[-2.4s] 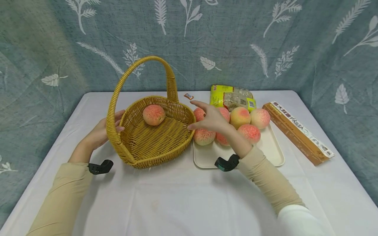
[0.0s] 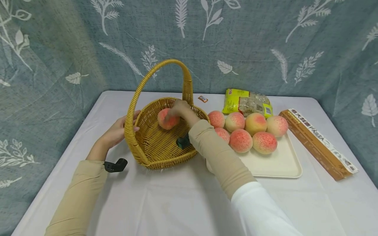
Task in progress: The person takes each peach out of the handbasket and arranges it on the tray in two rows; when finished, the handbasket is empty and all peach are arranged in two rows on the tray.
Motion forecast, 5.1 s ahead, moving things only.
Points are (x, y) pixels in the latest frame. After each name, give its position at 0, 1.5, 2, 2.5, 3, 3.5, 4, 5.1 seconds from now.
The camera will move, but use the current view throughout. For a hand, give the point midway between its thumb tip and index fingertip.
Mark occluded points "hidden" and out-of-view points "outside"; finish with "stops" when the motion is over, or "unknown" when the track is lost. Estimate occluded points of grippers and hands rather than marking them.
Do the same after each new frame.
pink peach: (168, 119) (176, 109) (203, 108) (229, 112) (259, 116) (282, 121) (301, 127) (291, 143)
right hand: (162, 116) (171, 108) (198, 107) (223, 112) (251, 115) (273, 120) (291, 127) (282, 141)

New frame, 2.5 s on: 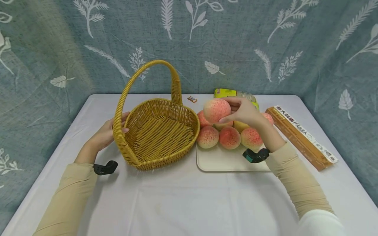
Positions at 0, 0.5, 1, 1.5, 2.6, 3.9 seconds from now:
pink peach: (217, 111) (246, 113) (267, 118) (285, 123) (277, 138) hidden
right hand: (211, 110) (238, 112) (259, 117) (276, 123) (269, 137) unknown

